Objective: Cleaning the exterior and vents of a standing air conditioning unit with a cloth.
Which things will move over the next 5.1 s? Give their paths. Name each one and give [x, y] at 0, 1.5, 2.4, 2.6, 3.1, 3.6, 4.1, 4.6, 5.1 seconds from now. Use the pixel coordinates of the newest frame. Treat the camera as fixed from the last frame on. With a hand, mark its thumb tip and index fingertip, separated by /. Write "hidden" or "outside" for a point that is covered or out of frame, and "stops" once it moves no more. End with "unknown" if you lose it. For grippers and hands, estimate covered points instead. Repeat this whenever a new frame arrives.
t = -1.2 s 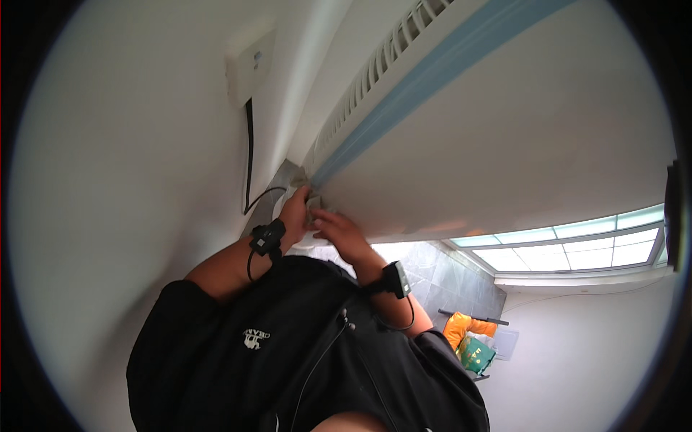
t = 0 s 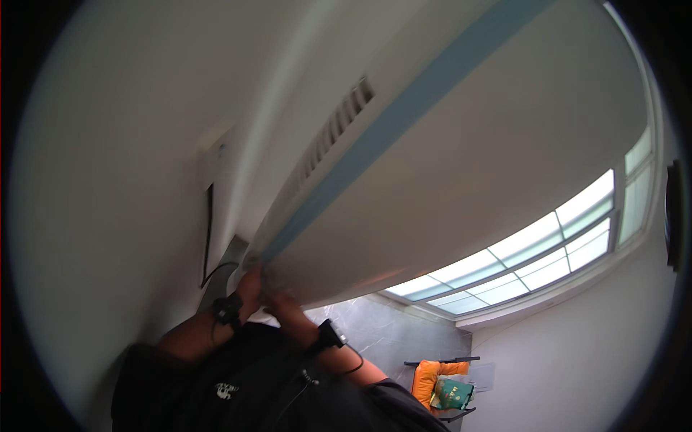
pale gray cleaning cloth: [265, 279] [263, 267] [263, 268] [265, 261] [267, 263] [270, 261] [270, 259] [268, 261] [264, 256]
left hand: [259, 263]/[272, 267] [256, 257]/[270, 260] [253, 256]/[265, 256] [256, 248]/[269, 245] [258, 246]/[271, 247] [260, 243]/[275, 244] [260, 244]/[275, 244] [258, 247]/[272, 247] [253, 246]/[264, 242]
right hand: [264, 307]/[259, 298] [266, 289]/[257, 283] stops

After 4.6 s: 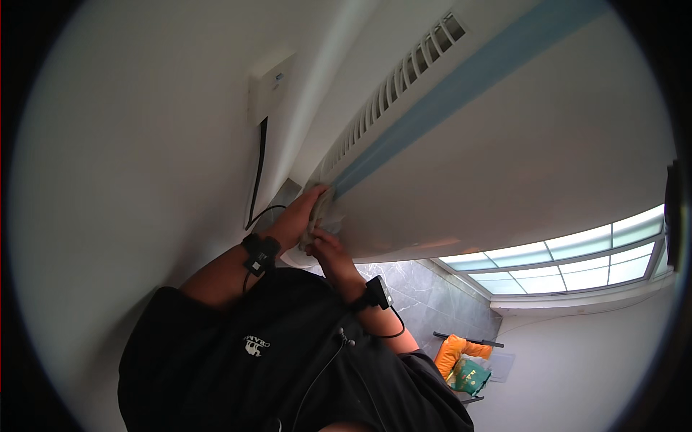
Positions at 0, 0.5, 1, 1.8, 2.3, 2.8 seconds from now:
left hand: [314, 192]/[329, 193] [308, 191]/[320, 187] [307, 205]/[320, 206] [307, 197]/[321, 197] [309, 209]/[318, 200] [310, 204]/[319, 198]
right hand: [314, 243]/[306, 233] [318, 244]/[316, 222] [324, 244]/[326, 214] stops

